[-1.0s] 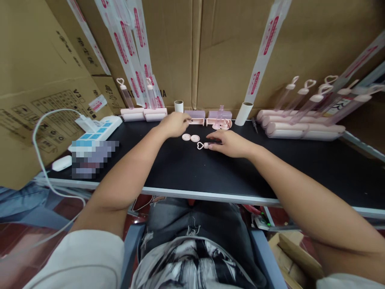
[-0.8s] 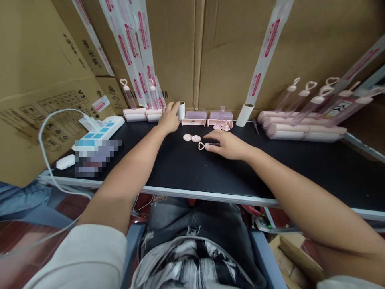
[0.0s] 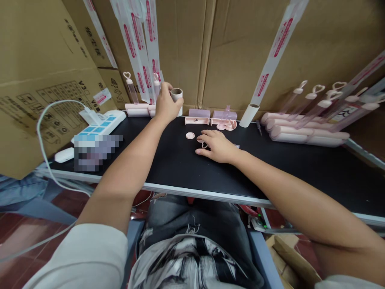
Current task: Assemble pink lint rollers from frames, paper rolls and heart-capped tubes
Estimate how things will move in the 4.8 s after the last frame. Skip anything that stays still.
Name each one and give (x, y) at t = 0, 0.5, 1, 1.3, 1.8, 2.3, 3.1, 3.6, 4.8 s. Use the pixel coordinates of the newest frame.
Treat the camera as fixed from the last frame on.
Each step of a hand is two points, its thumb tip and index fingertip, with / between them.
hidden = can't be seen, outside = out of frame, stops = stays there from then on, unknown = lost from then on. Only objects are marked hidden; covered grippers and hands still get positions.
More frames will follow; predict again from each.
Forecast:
white paper roll: (177, 101) (196, 114) (197, 122) (199, 127) (198, 131) (194, 128) (197, 132) (205, 129) (224, 117)
round pink end cap: hidden hidden (213, 140) (212, 141) (212, 138) (211, 136) (213, 125) (213, 122) hidden
left hand: (178, 100)/(175, 88) (197, 108)/(196, 90) (202, 119)/(201, 103) (204, 125)/(206, 110) (203, 134)/(207, 121) (200, 127)/(202, 115) (202, 136)/(207, 123) (212, 133)/(214, 116) (193, 139)/(189, 135)
right hand: (196, 152)/(195, 141) (200, 148)/(197, 140) (216, 133)/(210, 130) (210, 142)/(210, 139) (215, 142)/(210, 134) (210, 142)/(205, 132) (211, 130)/(212, 129) (214, 126)/(214, 123) (225, 118)/(234, 100)

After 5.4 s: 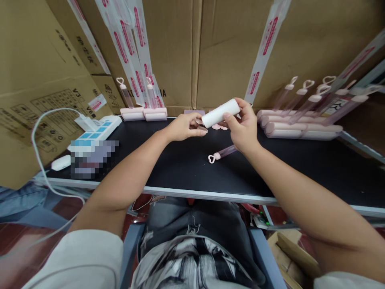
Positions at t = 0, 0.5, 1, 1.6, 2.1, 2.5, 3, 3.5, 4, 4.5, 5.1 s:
white paper roll: (221, 113) (221, 116) (217, 120) (219, 120) (232, 112) (228, 113) (224, 117) (216, 122) (214, 126) (208, 132) (207, 130)
pink roller frame: (195, 121) (195, 121) (195, 121) (195, 121) (195, 121) (191, 127) (198, 116) (206, 111) (202, 124) (199, 138) (201, 129)
round pink end cap: (200, 123) (201, 124) (203, 131) (209, 131) hidden hidden hidden hidden hidden hidden hidden
left hand: (206, 136)/(206, 124) (207, 136)/(206, 120) (206, 141)/(208, 122) (214, 135)/(212, 120) (190, 119)/(192, 113) (193, 122)/(187, 123) (196, 110)/(195, 116) (204, 110)/(207, 114) (211, 112)/(209, 105) (214, 110)/(212, 114) (199, 98)/(209, 103)
right hand: (224, 114)/(229, 98) (224, 115)/(227, 98) (220, 118)/(221, 104) (217, 116)/(221, 114) (220, 119)/(239, 93) (218, 120)/(233, 94) (221, 116)/(227, 109) (212, 123)/(220, 109) (206, 135)/(215, 108) (202, 143)/(206, 114) (196, 144)/(208, 104)

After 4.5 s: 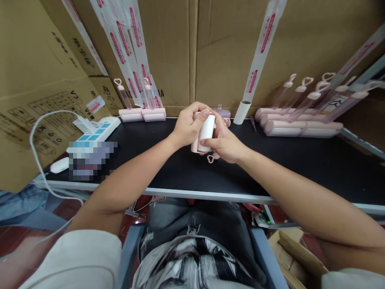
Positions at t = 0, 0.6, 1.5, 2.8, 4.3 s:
white paper roll: (206, 132) (205, 130) (187, 115) (187, 118) (198, 108)
pink roller frame: (196, 138) (196, 130) (196, 117) (196, 120) (207, 112)
heart-capped translucent tube: (216, 156) (219, 157) (223, 158) (204, 131) (213, 122)
left hand: (211, 109)/(210, 114) (196, 98)/(206, 103) (200, 103)/(195, 109) (203, 117)/(197, 113) (182, 118)/(177, 107)
right hand: (200, 143)/(203, 114) (195, 144)/(206, 103) (215, 151)/(224, 156) (208, 135)/(200, 134) (213, 129)/(213, 130)

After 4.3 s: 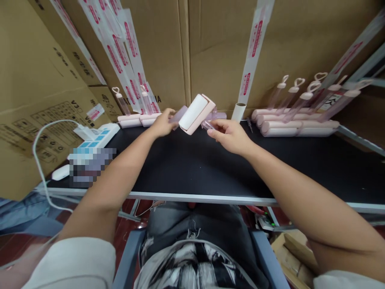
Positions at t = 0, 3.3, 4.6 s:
white paper roll: (193, 112) (133, 127) (128, 127)
pink roller frame: (202, 116) (135, 121) (127, 122)
heart-capped translucent tube: (208, 125) (122, 103) (121, 106)
left hand: (179, 122)/(174, 112) (147, 110)/(140, 107) (157, 110)/(152, 108)
right hand: (208, 133)/(209, 133) (197, 140)/(196, 134) (200, 142)/(199, 142)

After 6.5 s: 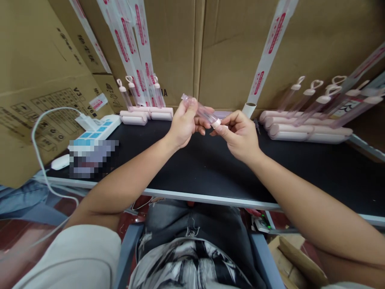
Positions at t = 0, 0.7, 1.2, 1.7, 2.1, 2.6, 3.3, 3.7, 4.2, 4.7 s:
white paper roll: (249, 109) (249, 109) (249, 109) (249, 109) (243, 116) (247, 117) (206, 115) (196, 116) (192, 111) (206, 126)
translucent pink tube: (199, 110) (200, 114) (198, 111) (204, 142) (201, 143) (202, 143) (196, 146) stops
pink heart cap: (217, 124) (218, 126) (212, 131) hidden hidden hidden (180, 146) stops
round pink end cap: hidden hidden hidden (226, 128) (226, 128) (226, 128) (225, 133) (225, 135) (222, 129) (217, 121)
left hand: (196, 91)/(202, 101) (202, 100)/(201, 106) (202, 99)/(202, 107) (204, 147)/(202, 144) (202, 149)/(202, 142) (206, 150)/(204, 140) (204, 116)/(195, 106) (197, 108)/(182, 94) (205, 118)/(194, 88) (219, 136)/(217, 108)
right hand: (213, 125)/(222, 125) (213, 125)/(212, 132) (209, 127)/(211, 136) (242, 119)/(237, 118) (241, 119)/(241, 107) (247, 117)/(251, 110) (226, 114)/(229, 115) (224, 132)/(222, 122) (218, 130)/(224, 131) (213, 127)/(222, 131)

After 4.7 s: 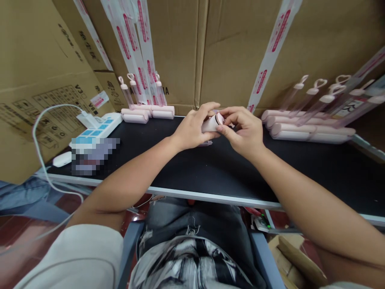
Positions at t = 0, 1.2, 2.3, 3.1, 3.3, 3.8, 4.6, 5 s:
white paper roll: (211, 123) (203, 123) (200, 114) (201, 115) (200, 113) (197, 109) (192, 112) (196, 115)
round pink end cap: (220, 120) (212, 110) hidden hidden hidden hidden hidden hidden
round pink end cap: (219, 126) (219, 126) (225, 118) (219, 116) (217, 113) (213, 108) hidden hidden
left hand: (221, 134)/(220, 106) (219, 125)/(213, 101) (197, 96)/(197, 109) (200, 93)/(206, 110) (195, 89)/(203, 107) (193, 88)/(199, 105) (197, 114)/(190, 96) (203, 117)/(197, 97)
right hand: (216, 125)/(224, 129) (223, 125)/(226, 103) (221, 124)/(227, 129) (214, 125)/(212, 126) (213, 130)/(213, 118) (208, 134)/(202, 126) (230, 130)/(231, 126) (230, 129)/(231, 127)

